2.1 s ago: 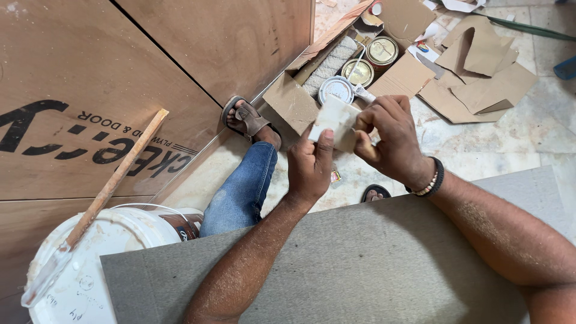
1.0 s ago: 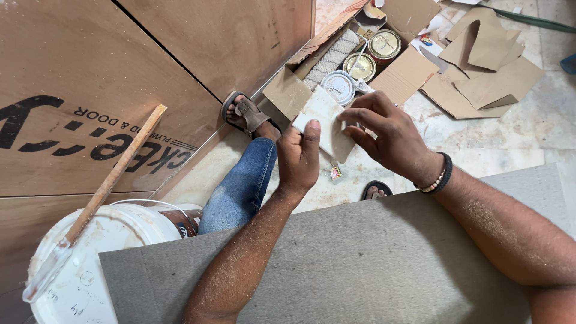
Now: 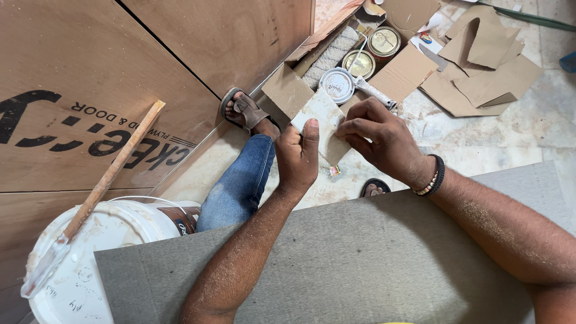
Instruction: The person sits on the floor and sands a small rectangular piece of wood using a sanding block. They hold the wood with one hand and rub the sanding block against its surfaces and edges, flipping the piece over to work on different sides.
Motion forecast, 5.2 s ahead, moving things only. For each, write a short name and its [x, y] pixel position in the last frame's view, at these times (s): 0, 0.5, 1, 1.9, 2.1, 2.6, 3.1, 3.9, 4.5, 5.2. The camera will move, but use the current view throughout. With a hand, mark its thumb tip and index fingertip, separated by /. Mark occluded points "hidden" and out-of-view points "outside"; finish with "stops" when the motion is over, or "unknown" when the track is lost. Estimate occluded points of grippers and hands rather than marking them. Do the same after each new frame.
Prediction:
small white rectangular piece: [325, 124] [327, 121] [326, 120] [321, 114] [328, 110] [351, 124] [354, 125] [351, 123] [340, 116] [338, 121]
left hand: [316, 125]/[311, 143] [321, 123]/[325, 124] [319, 120]/[318, 139] [310, 116]/[310, 130] [317, 119]/[315, 116] [350, 142]/[344, 125] [352, 143]/[348, 126] [350, 141]/[345, 126] [338, 134]/[337, 124] [334, 126]/[333, 123]
right hand: [342, 140]/[340, 132] [344, 131]/[344, 120] [343, 126]/[350, 118] [349, 130]/[348, 101] [358, 121]/[354, 113] [374, 103]/[368, 103] [372, 106]/[370, 105] [372, 105]/[367, 102] [360, 108]/[361, 100] [362, 121]/[365, 116]

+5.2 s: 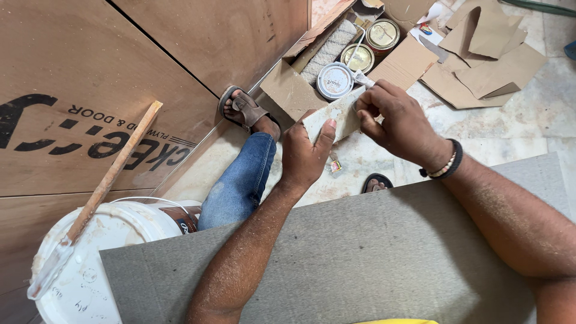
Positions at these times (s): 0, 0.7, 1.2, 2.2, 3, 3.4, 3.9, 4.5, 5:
left hand: [333, 121]/[332, 118] [335, 121]/[330, 117] [336, 122]/[330, 117] [336, 124]/[330, 118] [338, 126]/[330, 118] [337, 124]/[330, 116] [333, 117]/[328, 114] [324, 113]/[334, 113] [325, 115]/[335, 115]
right hand: [361, 116]/[364, 111] [362, 108]/[366, 109] [360, 105]/[359, 113] [359, 107]/[356, 113] [345, 121]/[350, 119] [348, 121]/[352, 123] [351, 133]/[360, 131] [352, 131]/[359, 120] [346, 134]/[345, 127]

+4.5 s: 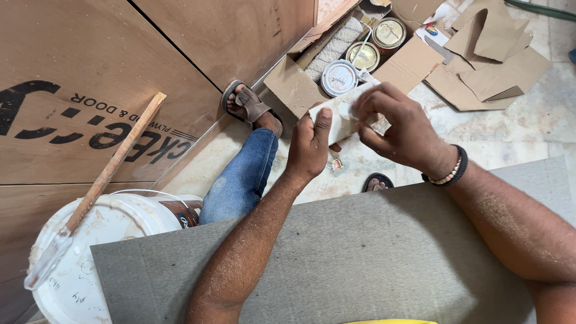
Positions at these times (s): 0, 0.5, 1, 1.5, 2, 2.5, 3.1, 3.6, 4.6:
small white rectangular piece: [343, 114] [343, 119] [345, 123] [345, 121] [345, 121] [347, 126] [341, 123] [345, 119] [343, 112]
left hand: [329, 110]/[339, 111] [330, 112]/[340, 112] [330, 111]/[341, 116] [330, 112]/[340, 127] [326, 110]/[338, 126] [325, 108]/[330, 129] [319, 107]/[330, 124] [333, 114]/[336, 112] [332, 110]/[330, 99]
right hand: [357, 128]/[365, 118] [351, 131]/[350, 125] [358, 140]/[359, 133] [347, 139]/[353, 131] [351, 140]/[356, 134] [358, 131]/[362, 135] [358, 136]/[356, 117] [367, 132]/[366, 123] [374, 143]/[371, 138]

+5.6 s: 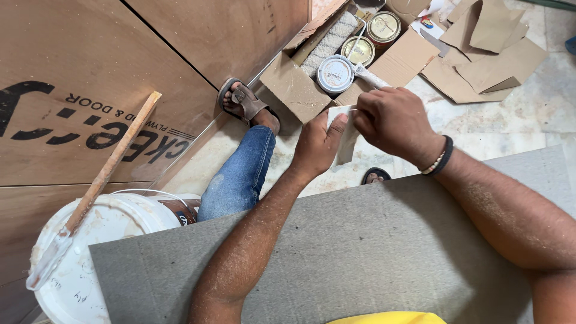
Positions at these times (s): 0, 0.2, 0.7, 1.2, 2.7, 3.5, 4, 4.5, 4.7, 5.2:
small white rectangular piece: [344, 131] [343, 135] [348, 126] [345, 128] [333, 112] [329, 118] [339, 123] [338, 127] [338, 127] [337, 133]
left hand: [346, 117]/[344, 119] [343, 117]/[341, 122] [344, 114]/[343, 121] [345, 115]/[342, 115] [331, 121]/[327, 92] [327, 110]/[324, 106] [336, 119]/[325, 101] [331, 118]/[330, 108] [332, 121]/[336, 105] [331, 142]/[342, 99]
right hand: [356, 113]/[371, 118] [352, 114]/[369, 118] [373, 88]/[385, 104] [358, 104]/[357, 101] [342, 118]/[348, 104] [369, 119]/[360, 101] [351, 111]/[345, 112] [338, 135]/[346, 126] [340, 138]/[344, 132] [352, 116]/[349, 121]

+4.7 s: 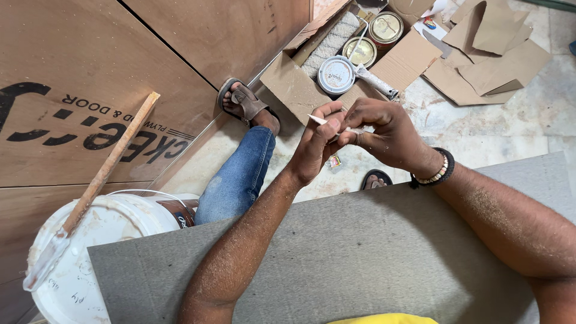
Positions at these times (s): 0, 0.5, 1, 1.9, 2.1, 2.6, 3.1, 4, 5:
small white rectangular piece: [338, 128] [337, 134] [331, 129] [329, 120] [328, 119] [325, 126] [338, 135] [326, 126] [311, 133]
left hand: [332, 122]/[336, 105] [331, 144]/[342, 99] [319, 139]/[334, 97] [315, 114]/[321, 103] [322, 118]/[323, 102] [336, 131]/[325, 96] [341, 142]/[330, 98] [336, 135]/[334, 100] [283, 115]/[328, 91]
right hand: [339, 140]/[343, 133] [352, 117]/[349, 122] [400, 74]/[389, 84] [344, 125]/[346, 116] [345, 128]/[347, 122] [344, 141]/[346, 138] [352, 111]/[351, 122] [340, 153]/[346, 144] [388, 83]/[388, 86]

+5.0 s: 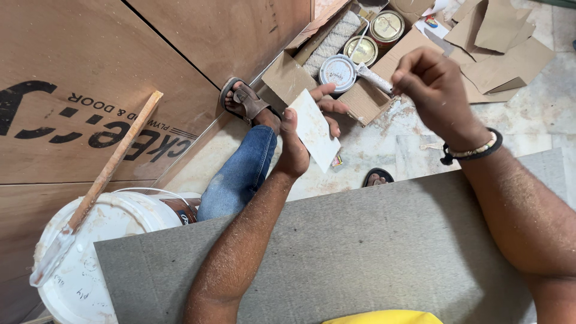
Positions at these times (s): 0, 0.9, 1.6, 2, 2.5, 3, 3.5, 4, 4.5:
small white rectangular piece: [314, 131] [325, 120] [303, 119] [315, 124] [316, 125] [312, 127] [308, 125] [314, 127] [314, 131]
left hand: [287, 113]/[332, 88] [329, 123]/[332, 93] [262, 95]/[308, 75] [281, 98]/[324, 94] [284, 98]/[329, 100] [275, 94]/[334, 97] [272, 96]/[325, 94] [281, 100]/[327, 97] [283, 100]/[336, 98]
right hand: [392, 80]/[392, 83] [338, 149]/[346, 142] [355, 165]/[358, 159] [334, 163]/[335, 145] [335, 165]/[335, 151] [348, 140]/[352, 137] [333, 158]/[327, 144] [333, 155]/[335, 145] [360, 114]/[365, 121]

